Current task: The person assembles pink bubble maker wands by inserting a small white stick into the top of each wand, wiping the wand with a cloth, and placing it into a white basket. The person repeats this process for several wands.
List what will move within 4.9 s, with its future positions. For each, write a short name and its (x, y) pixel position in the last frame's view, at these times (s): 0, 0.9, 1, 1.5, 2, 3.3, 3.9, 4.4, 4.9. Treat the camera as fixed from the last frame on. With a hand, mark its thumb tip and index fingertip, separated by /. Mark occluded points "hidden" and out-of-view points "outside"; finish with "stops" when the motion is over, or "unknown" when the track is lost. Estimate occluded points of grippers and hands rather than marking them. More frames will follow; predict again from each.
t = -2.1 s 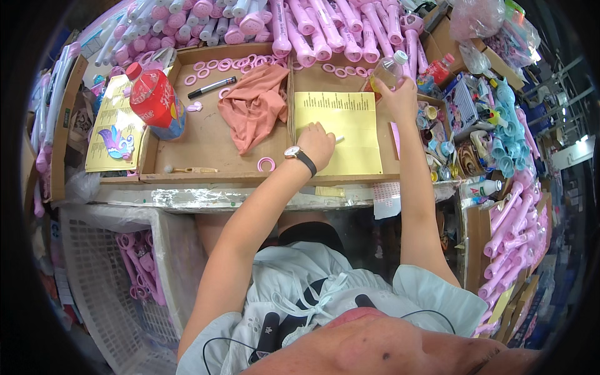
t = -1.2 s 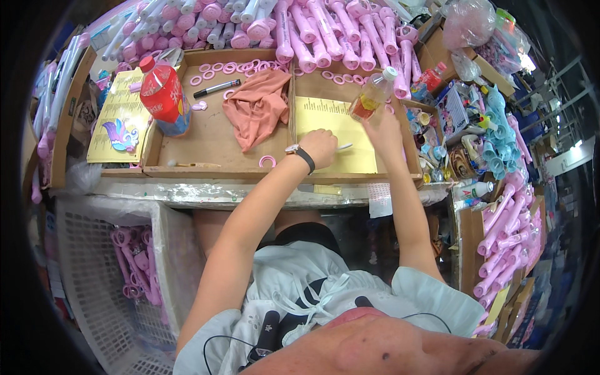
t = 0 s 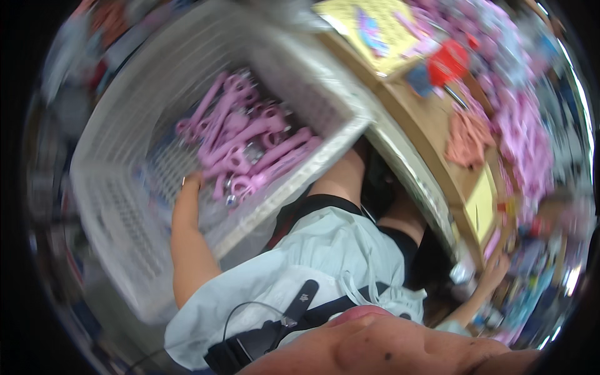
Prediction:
salmon-colored cloth: (468, 139) (479, 136) (493, 145) (456, 172) (478, 160) (401, 232) (457, 173) (468, 185) (467, 188)
pink bubble wand with silver crown: hidden (194, 160) (191, 144) (453, 178) (471, 189) (417, 146) (427, 183) (422, 205) (417, 198)
left hand: (205, 183)/(202, 175) (196, 201)/(189, 187) (200, 201)/(189, 177) (413, 221)/(424, 185) (411, 209)/(418, 206) (401, 106)/(429, 116) (441, 195)/(430, 140) (436, 202)/(433, 186) (421, 215)/(424, 185)
right hand: (497, 255)/(500, 252) (482, 138)/(478, 135) (505, 147)/(500, 138) (464, 173)/(460, 167) (499, 172)/(496, 160) (409, 228)/(397, 219) (455, 175)/(460, 163) (475, 188)/(467, 166) (476, 193)/(469, 174)

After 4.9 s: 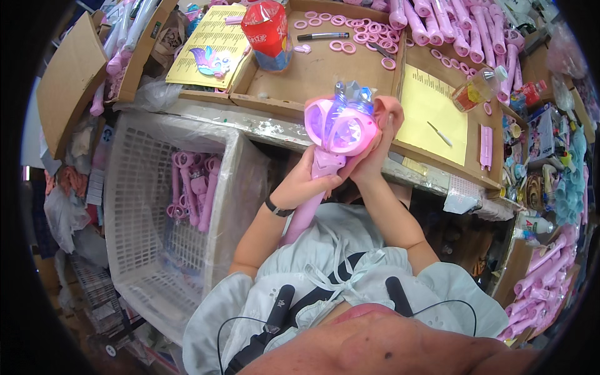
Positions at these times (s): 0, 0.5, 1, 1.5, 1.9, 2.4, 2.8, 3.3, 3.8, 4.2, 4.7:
small white stick tool: (440, 134) (440, 134) (440, 134) (440, 134) (440, 134) (440, 134) (440, 134) (433, 119) (337, 152) (320, 151) (332, 150)
salmon-colored cloth: (386, 116) (379, 113) (384, 120) (362, 130) (361, 134) (368, 74) (358, 98) stops
pink bubble wand with silver crown: (324, 167) (326, 163) (323, 172) (311, 156) (303, 163) (294, 167) (293, 164) (292, 162) (286, 162) (293, 164) (295, 163)
left hand: (335, 181)/(331, 147) (340, 183)/(330, 148) (315, 186)/(341, 169) (303, 138)/(312, 123) (269, 133)/(309, 128) (254, 132)/(310, 125) (267, 126)/(309, 126) (255, 129)/(309, 127) (251, 128)/(302, 129) (255, 129)/(309, 131) (269, 133)/(305, 131)
right hand: (386, 118)/(365, 104) (387, 113)/(366, 100) (384, 102)/(338, 92) (351, 126)/(341, 116) (349, 137)/(337, 135) (369, 58)/(373, 55) (442, 122)/(448, 121) (431, 123)/(442, 126) (343, 149)/(343, 143) (339, 160)/(337, 152) (344, 153)/(344, 146)

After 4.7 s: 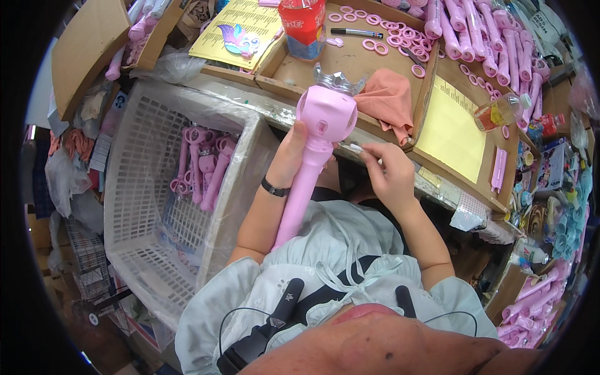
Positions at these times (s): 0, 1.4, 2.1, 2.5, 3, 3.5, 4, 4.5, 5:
pink bubble wand with silver crown: (316, 156) (318, 157) (322, 158) (305, 149) (316, 153) (319, 154) (321, 157) (328, 156) (337, 164)
left hand: (296, 121)/(329, 125) (300, 121)/(332, 125) (310, 124)/(327, 124) (275, 111)/(326, 116) (293, 122)/(331, 128) (302, 136)/(321, 116) (303, 153)/(319, 120) (312, 149)/(326, 122) (319, 178)/(324, 125)
right hand: (365, 154)/(367, 146) (359, 154)/(361, 150) (358, 159)/(362, 154) (357, 161)/(362, 154) (356, 154)/(359, 148) (357, 160)/(364, 153) (361, 163)/(362, 160) (364, 162)/(367, 159) (360, 182)/(366, 176)

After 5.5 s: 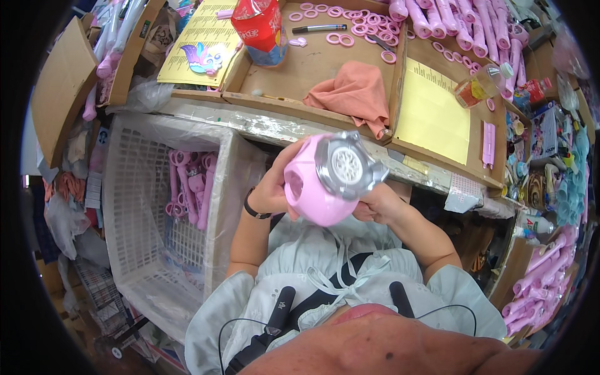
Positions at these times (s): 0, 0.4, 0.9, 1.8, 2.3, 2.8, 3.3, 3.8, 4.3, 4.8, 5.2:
small white stick tool: hidden hidden hidden (343, 196) (339, 198) (346, 201) (358, 199) (399, 162) (434, 129) stops
pink bubble wand with silver crown: (321, 189) (309, 184) (310, 190) (283, 127) (311, 128) (302, 131) (306, 140) (302, 130) (344, 144) (346, 152) (346, 152)
small blade with yellowish handle: (412, 164) (412, 164) (412, 164) (412, 164) (412, 164) (412, 164) (412, 164) (410, 164) (408, 163) (415, 175) (347, 146)
left hand: (293, 224)/(304, 138) (262, 205)/(305, 136) (326, 181)/(332, 148) (233, 112)/(288, 90) (323, 139)/(317, 119) (266, 123)/(297, 95) (277, 109)/(286, 90) (262, 111)/(313, 107) (311, 120)/(360, 137) stops
right hand: (346, 189)/(346, 198) (349, 196)/(348, 203) (363, 161)/(341, 140) (316, 207)/(322, 168) (317, 193)/(334, 163) (321, 199)/(332, 170) (334, 208)/(330, 181) (383, 160)/(382, 140) (422, 164)/(423, 156) (419, 178)/(421, 172) (363, 147)/(368, 140)

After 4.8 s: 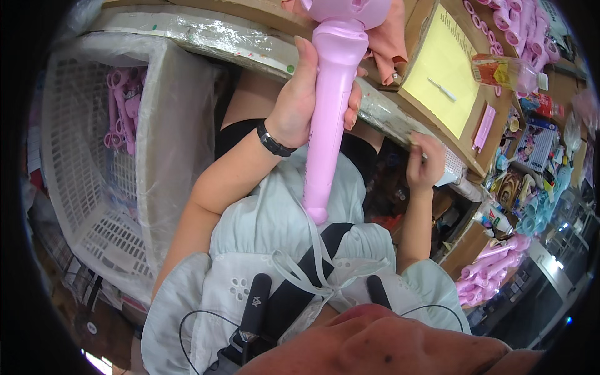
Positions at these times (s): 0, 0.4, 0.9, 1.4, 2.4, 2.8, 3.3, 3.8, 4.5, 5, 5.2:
pink bubble wand with silver crown: (334, 89) (333, 89) (335, 86) (347, 82) (319, 58) (324, 68) (322, 74) (302, 50) (243, 105) (231, 110) (240, 107)
small blade with yellowish handle: (412, 141) (348, 87) (431, 67) (397, 112) (409, 125) stops
left hand: (289, 38)/(360, 75) (287, 38)/(360, 76) (304, 42)/(356, 70) (349, 122)/(366, 99) (329, 73)/(330, 41) (259, 4)/outside (286, 12)/outside (273, 7)/outside (127, 121)/(244, 9) (138, 139)/(215, 46) (147, 129)/(221, 45)
right hand: (409, 140)/(415, 136) (362, 90)/(375, 83) (420, 78)/(432, 76) (404, 122)/(407, 121) (311, 166)/(323, 129) (330, 191)/(319, 159) (343, 199)/(318, 172) (329, 143)/(349, 110) (349, 157)/(348, 131) (432, 21)/(443, 13) (441, 20)/(449, 12)

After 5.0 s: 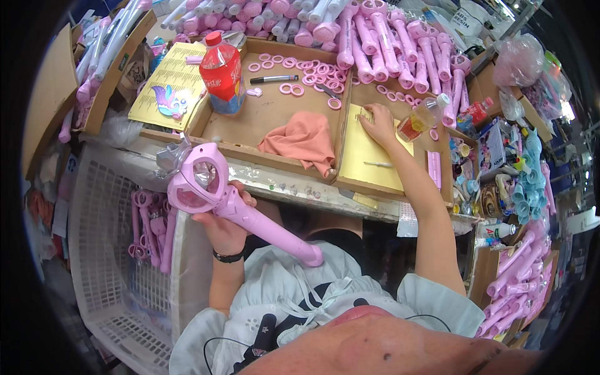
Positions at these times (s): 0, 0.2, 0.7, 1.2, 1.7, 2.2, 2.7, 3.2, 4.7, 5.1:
pink bubble wand with silver crown: (239, 209) (244, 208) (250, 204) (249, 203) (247, 205) (235, 205) (226, 192) (238, 195) stops
clear printed label sticker: hidden hidden hidden (364, 113) (367, 113) (374, 112) (408, 101) (295, 175) stops
left hand: (188, 219)/(226, 175) (193, 215)/(229, 174) (201, 211)/(235, 173) (203, 205)/(234, 168) (201, 206)/(230, 165) (166, 243)/(171, 179) (188, 228)/(194, 176) (191, 225)/(206, 179) stops
right hand: (362, 117)/(367, 106) (367, 113)/(369, 103) (365, 112)/(365, 108) (366, 113)/(369, 109) (373, 109)/(377, 107) (382, 103)/(383, 105) (419, 107)/(421, 110) (318, 176)/(323, 175) (314, 181)/(324, 176) (314, 180)/(323, 176)

